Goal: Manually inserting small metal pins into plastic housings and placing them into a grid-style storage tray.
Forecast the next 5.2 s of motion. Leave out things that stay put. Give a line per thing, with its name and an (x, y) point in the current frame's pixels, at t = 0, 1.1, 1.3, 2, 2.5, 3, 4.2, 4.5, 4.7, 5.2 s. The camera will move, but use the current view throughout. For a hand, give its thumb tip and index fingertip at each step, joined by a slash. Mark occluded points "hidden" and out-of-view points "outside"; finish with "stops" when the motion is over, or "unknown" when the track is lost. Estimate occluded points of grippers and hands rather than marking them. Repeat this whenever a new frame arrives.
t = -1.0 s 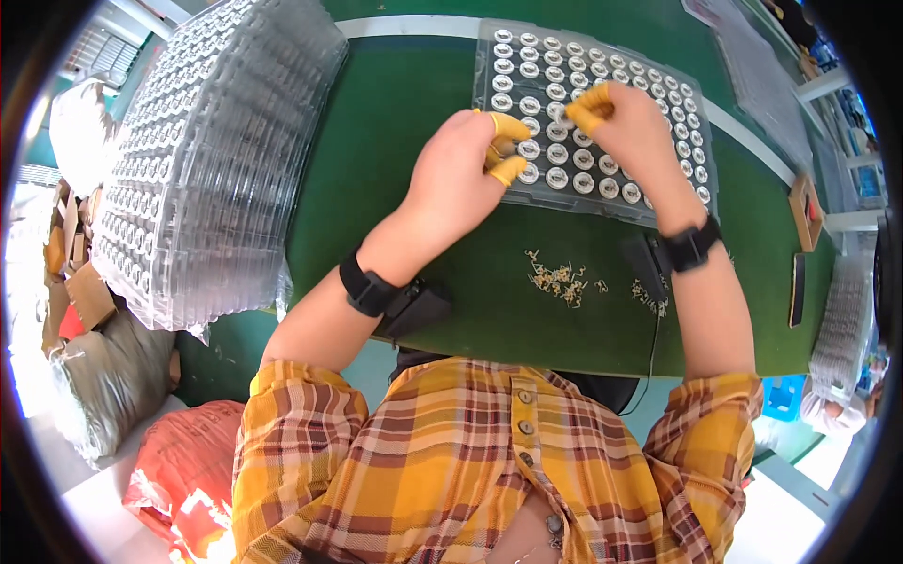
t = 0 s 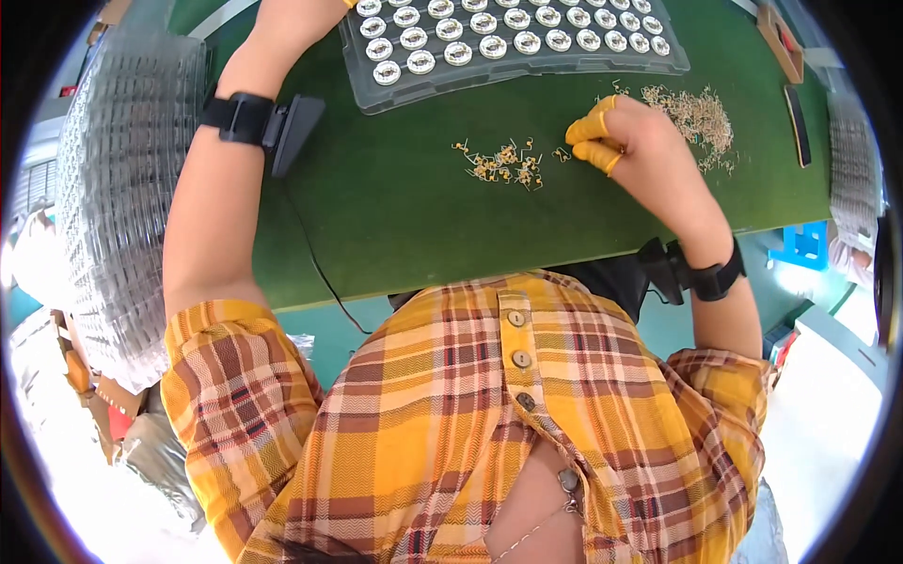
round white plastic housing: hidden (520, 131) (522, 134) (524, 133) (526, 134) (528, 135) (500, 117) (497, 115) (495, 110) (512, 119)
small metal pin: (562, 154) (562, 154) (562, 154) (562, 154) (562, 154) (562, 154) (562, 154) (562, 154) (561, 129) (529, 111)
left hand: outside (517, 150)/(509, 105) (519, 154)/(511, 109) (520, 155)/(511, 114) (525, 155)/(514, 115) (530, 156)/(517, 117) (503, 138)/(506, 95) (508, 137)/(508, 93) (508, 130)/(505, 87) (510, 141)/(505, 95)
right hand: (587, 146)/(584, 133) (546, 123)/(539, 96) (544, 126)/(537, 102) (544, 132)/(537, 112) (548, 131)/(541, 112) (551, 131)/(543, 109) (579, 136)/(568, 121) (593, 134)/(579, 121) (579, 138)/(587, 125) (554, 123)/(552, 98)

